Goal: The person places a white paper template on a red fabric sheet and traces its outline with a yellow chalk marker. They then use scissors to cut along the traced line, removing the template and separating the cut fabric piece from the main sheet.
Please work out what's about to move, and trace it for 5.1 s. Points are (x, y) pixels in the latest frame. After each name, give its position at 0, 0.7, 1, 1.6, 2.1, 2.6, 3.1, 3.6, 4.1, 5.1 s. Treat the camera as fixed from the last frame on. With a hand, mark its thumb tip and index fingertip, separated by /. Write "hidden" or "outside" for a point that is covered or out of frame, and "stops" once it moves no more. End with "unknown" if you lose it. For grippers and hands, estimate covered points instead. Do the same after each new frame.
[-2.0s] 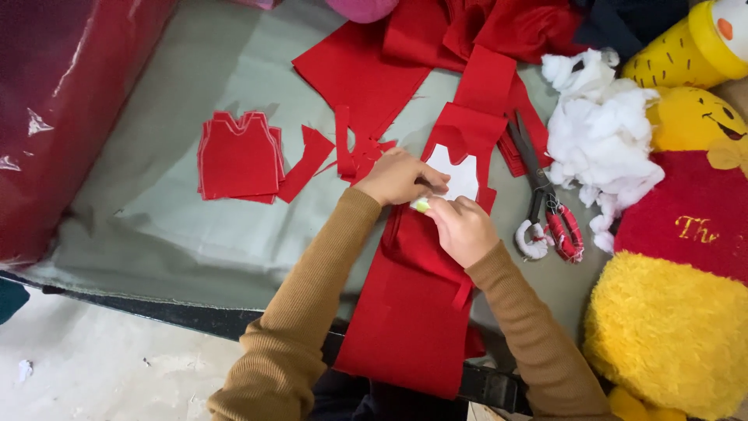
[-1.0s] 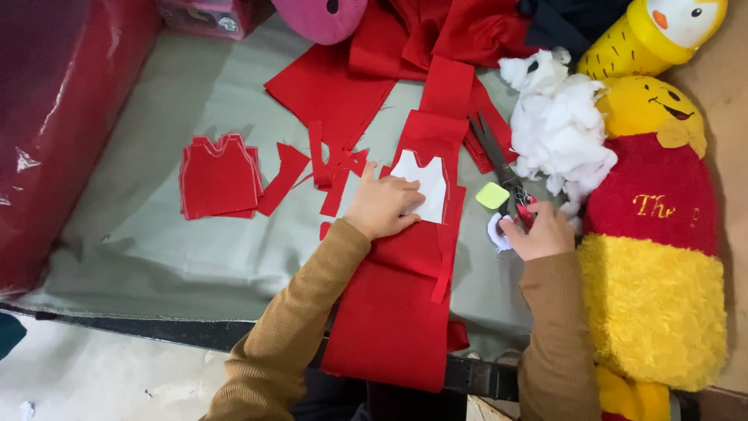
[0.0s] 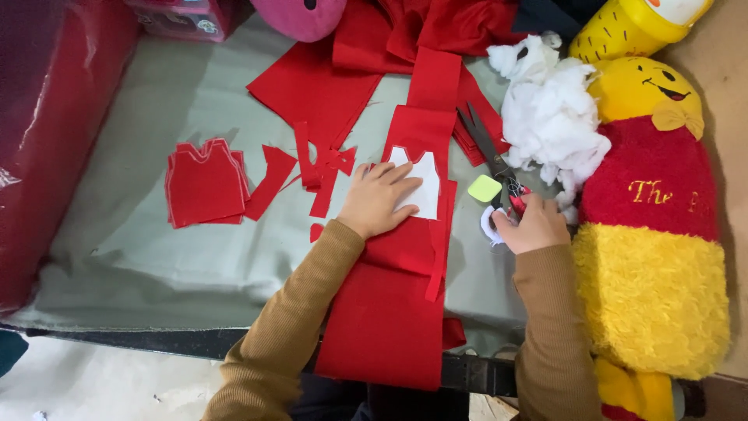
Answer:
yellow chalk marker: (484, 188) (484, 188) (484, 188) (481, 190) (492, 180) (491, 181) (492, 182) (491, 183) (487, 183) (456, 176)
scissors with red and white handles: (504, 178) (503, 179) (502, 177) (491, 162) stops
left hand: (416, 208)/(418, 183) (414, 210)/(419, 173) stops
right hand: (497, 213)/(524, 203) (495, 215)/(523, 203) (498, 203)/(517, 182) (472, 201)/(492, 177) (482, 192)/(499, 165) (481, 194)/(497, 166) (482, 194)/(498, 168) (481, 194)/(498, 168) (477, 197)/(496, 168) (453, 181)/(467, 180)

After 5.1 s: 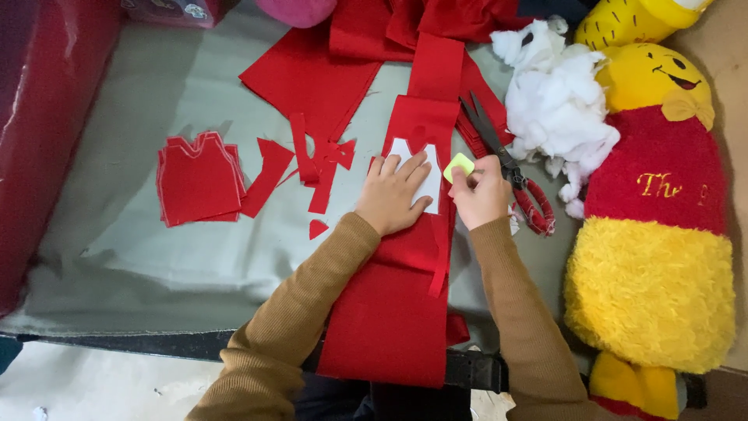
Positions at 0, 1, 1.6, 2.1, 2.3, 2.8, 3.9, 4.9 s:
yellow chalk marker: (459, 167) (459, 156) (454, 157) (449, 161) (453, 158) (454, 146) (448, 148) (451, 187)
left hand: (429, 198)/(427, 165) (429, 196)/(429, 164) (404, 180)/(423, 166) (404, 181)/(417, 159) (406, 184)/(409, 153) (408, 178)/(427, 169) (410, 185)/(423, 172) (407, 184)/(429, 171)
right hand: (456, 172)/(471, 171) (457, 160)/(468, 161) (453, 161)/(462, 159) (446, 164)/(450, 148) (452, 160)/(458, 147) (451, 148)/(461, 137) (446, 154)/(453, 145) (447, 188)/(453, 184)

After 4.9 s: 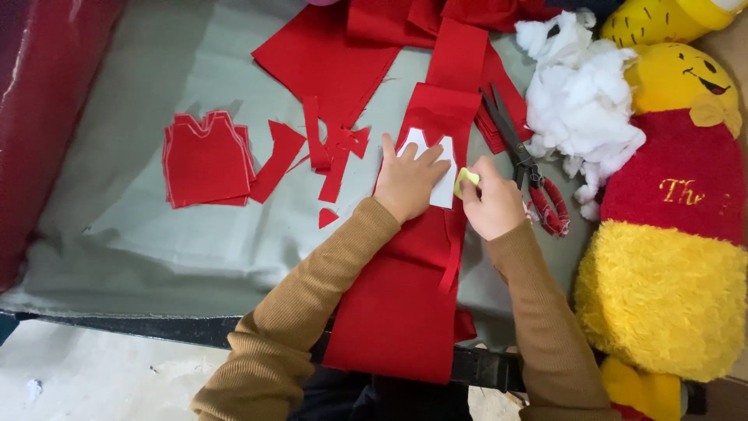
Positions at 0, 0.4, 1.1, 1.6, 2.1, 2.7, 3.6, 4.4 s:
white paper template: (430, 170) (431, 169) (434, 168) (413, 162) (382, 167) (325, 147) (318, 147) (318, 147)
yellow chalk marker: (466, 181) (469, 196) (511, 180) (513, 177) (512, 169) (502, 171) (492, 183) (492, 183)
scissors with red and white handles: (527, 166) (527, 166) (527, 166) (527, 166) (527, 166) (527, 166) (535, 166) (545, 185)
left hand: (421, 176)/(444, 164) (420, 177)/(445, 164) (435, 193)/(436, 158) (414, 183)/(416, 146) (383, 150)/(390, 123) (311, 126)/(327, 111) (431, 206)/(435, 168) (436, 178)/(439, 150)
right hand: (464, 183)/(469, 179) (466, 196)/(474, 188) (508, 179)/(514, 169) (510, 178)/(515, 168) (514, 174)/(517, 157) (499, 177)/(511, 166) (513, 206)/(542, 187) (538, 184)/(519, 212)

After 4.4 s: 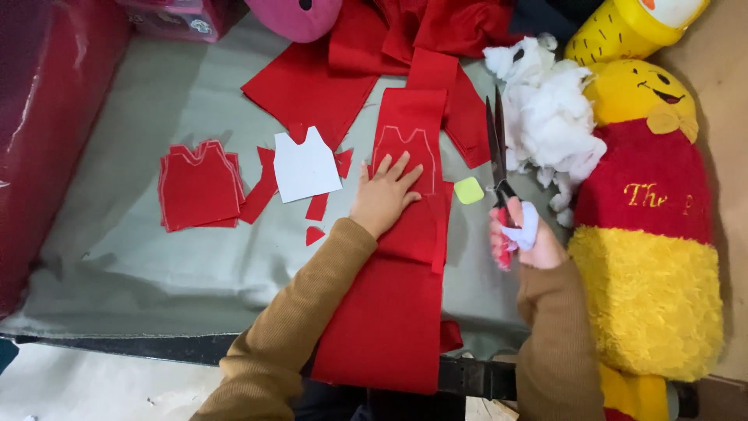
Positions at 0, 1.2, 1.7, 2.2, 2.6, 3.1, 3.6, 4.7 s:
scissors with red and white handles: (501, 187) (482, 205) (501, 208) (491, 210) (484, 210) (481, 210) stops
left hand: (419, 193)/(420, 167) (426, 175)/(406, 154) (408, 176)/(405, 150) (410, 198)/(416, 166) stops
right hand: (511, 193)/(497, 220) (512, 239)/(509, 254) (566, 255)/(547, 235) (568, 230)/(540, 213) (547, 237)/(525, 209) (546, 235)/(526, 208) (547, 236)/(527, 210) (540, 233)/(521, 207)

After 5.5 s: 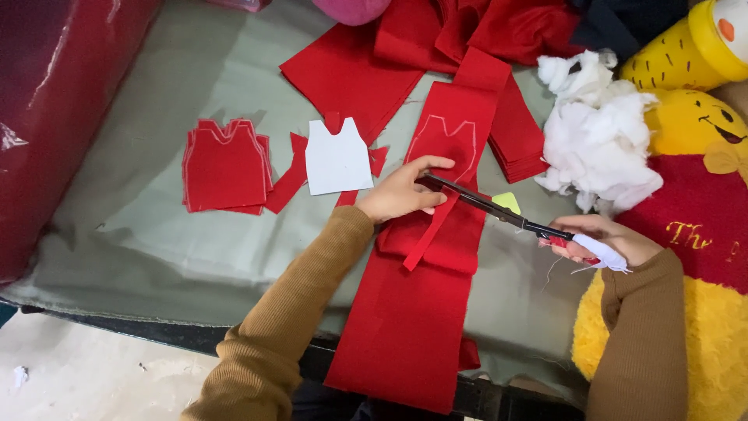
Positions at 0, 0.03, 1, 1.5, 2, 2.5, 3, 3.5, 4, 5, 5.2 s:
scissors with red and white handles: (512, 219) (512, 219) (516, 221) (507, 226) (506, 224) (502, 224) (501, 224) (503, 224) (504, 223) (548, 202) (530, 199)
left hand: (437, 201)/(450, 165) (438, 201)/(450, 165) (438, 203)/(450, 166) (437, 205)/(451, 167) (437, 209)/(453, 171) (439, 210)/(453, 173) (440, 212)/(453, 174) (442, 210)/(451, 165) (441, 212)/(451, 164) (442, 201)/(451, 168) (440, 176)/(452, 166)
right hand: (568, 253)/(545, 234) (568, 253)/(545, 235) (568, 250)/(547, 245) (560, 237)/(546, 249) (573, 268)/(547, 234) (567, 265)/(546, 232) (563, 265)/(541, 231) (564, 262)/(548, 231) (566, 263)/(550, 232) (593, 262)/(554, 246) (579, 277)/(572, 266)

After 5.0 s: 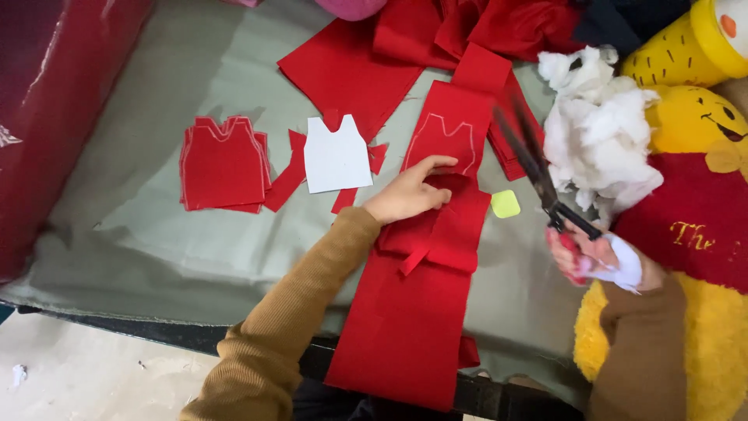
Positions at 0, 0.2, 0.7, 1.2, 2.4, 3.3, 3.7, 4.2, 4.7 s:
scissors with red and white handles: (549, 199) (533, 195) (503, 232) (493, 235) (488, 236) (485, 228) stops
long red fabric sheet: (427, 241) (426, 242) (434, 258) (432, 246) (439, 254) stops
left hand: (444, 197)/(453, 164) (442, 172)/(453, 162) (447, 171)/(450, 182) (441, 159)/(445, 159) (481, 179)/(471, 183) (485, 179)/(469, 180) stops
right hand: (594, 259)/(556, 243) (581, 275)/(575, 263) (553, 250)/(493, 268) (537, 261)/(486, 282) (504, 270)/(478, 283) (497, 261)/(472, 271) (498, 255)/(472, 269) (498, 256)/(475, 269) (493, 259)/(469, 272)

